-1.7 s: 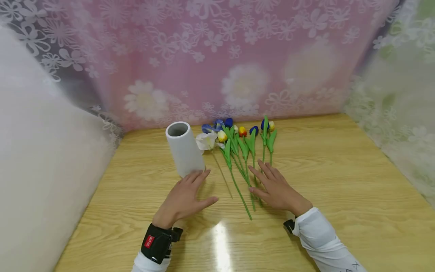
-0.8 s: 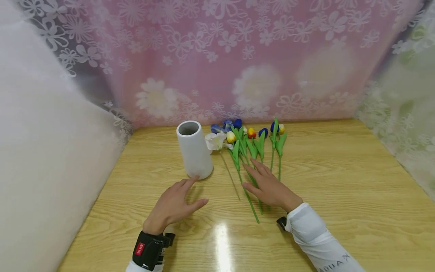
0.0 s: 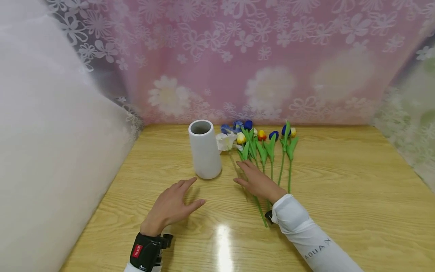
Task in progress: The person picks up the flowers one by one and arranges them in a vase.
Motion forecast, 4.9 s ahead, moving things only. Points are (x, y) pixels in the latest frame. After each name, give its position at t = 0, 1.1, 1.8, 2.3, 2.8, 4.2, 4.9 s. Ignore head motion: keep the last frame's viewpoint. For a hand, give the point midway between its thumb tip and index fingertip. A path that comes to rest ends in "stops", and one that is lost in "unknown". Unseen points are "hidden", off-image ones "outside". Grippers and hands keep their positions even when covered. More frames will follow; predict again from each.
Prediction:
white iris flower: (230, 154) (232, 154) (234, 152) (237, 151) (241, 150) (241, 126) (247, 112)
left hand: (203, 189) (195, 184) (189, 163) (198, 155) (209, 142) (210, 146) (208, 146)
right hand: (238, 170) (240, 174) (242, 175) (245, 176) (248, 176) (246, 150) (244, 138)

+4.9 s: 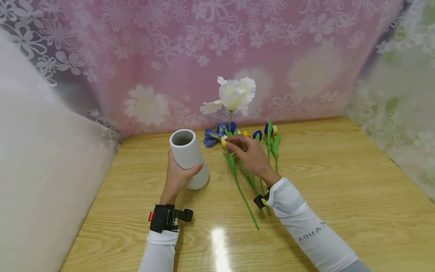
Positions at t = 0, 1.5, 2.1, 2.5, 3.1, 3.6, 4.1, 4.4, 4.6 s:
white iris flower: (230, 116) (197, 77) (190, 92) (189, 96) (189, 102) (196, 105) (203, 113) (196, 104) (198, 105)
right hand: (230, 143) (191, 113) (189, 123) (191, 125) (192, 130) (194, 132) (196, 133) stops

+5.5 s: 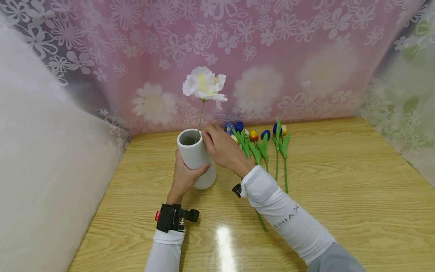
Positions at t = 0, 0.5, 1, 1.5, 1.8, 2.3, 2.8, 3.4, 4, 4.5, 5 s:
pale yellow tulip: (244, 175) (244, 175) (244, 175) (244, 175) (244, 175) (244, 175) (244, 175) (244, 175) (244, 175) (243, 174) (248, 156)
right hand: (206, 137) (216, 144) (232, 148) (244, 152) (247, 156) (250, 167) (251, 174) (249, 185) (249, 189) (247, 186) (250, 167)

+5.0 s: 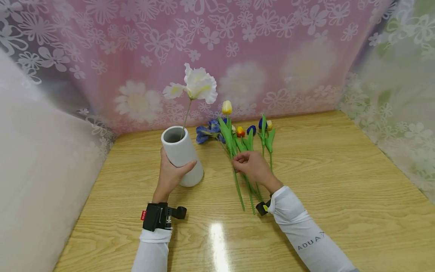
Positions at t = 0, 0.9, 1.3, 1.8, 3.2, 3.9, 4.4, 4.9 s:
pale yellow tulip: (232, 151) (238, 104) (250, 86) (269, 69) (241, 69) (215, 75) (197, 89) (189, 98)
right hand: (235, 163) (236, 132) (239, 116) (242, 101) (216, 99) (200, 108) (190, 120) (186, 125)

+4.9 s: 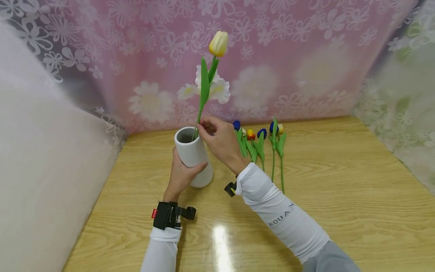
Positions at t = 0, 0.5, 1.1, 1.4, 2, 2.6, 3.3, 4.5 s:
pale yellow tulip: (203, 99) (201, 103) (205, 112) (204, 120) stops
right hand: (200, 126) (200, 129) (200, 134) (200, 135) (217, 144) (246, 148) (257, 160) (257, 174)

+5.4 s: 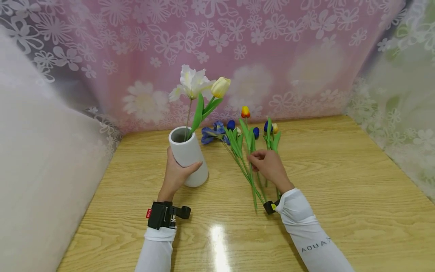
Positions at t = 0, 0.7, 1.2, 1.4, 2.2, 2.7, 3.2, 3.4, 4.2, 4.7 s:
orange-red and yellow tulip: (250, 153) (239, 109) (246, 81) (252, 72) (236, 70) (215, 86) (198, 104) (190, 107) (188, 125) (188, 125)
right hand: (250, 157) (240, 131) (235, 112) (235, 103) (216, 102) (204, 113) (195, 132) (193, 134) (228, 158) (254, 158)

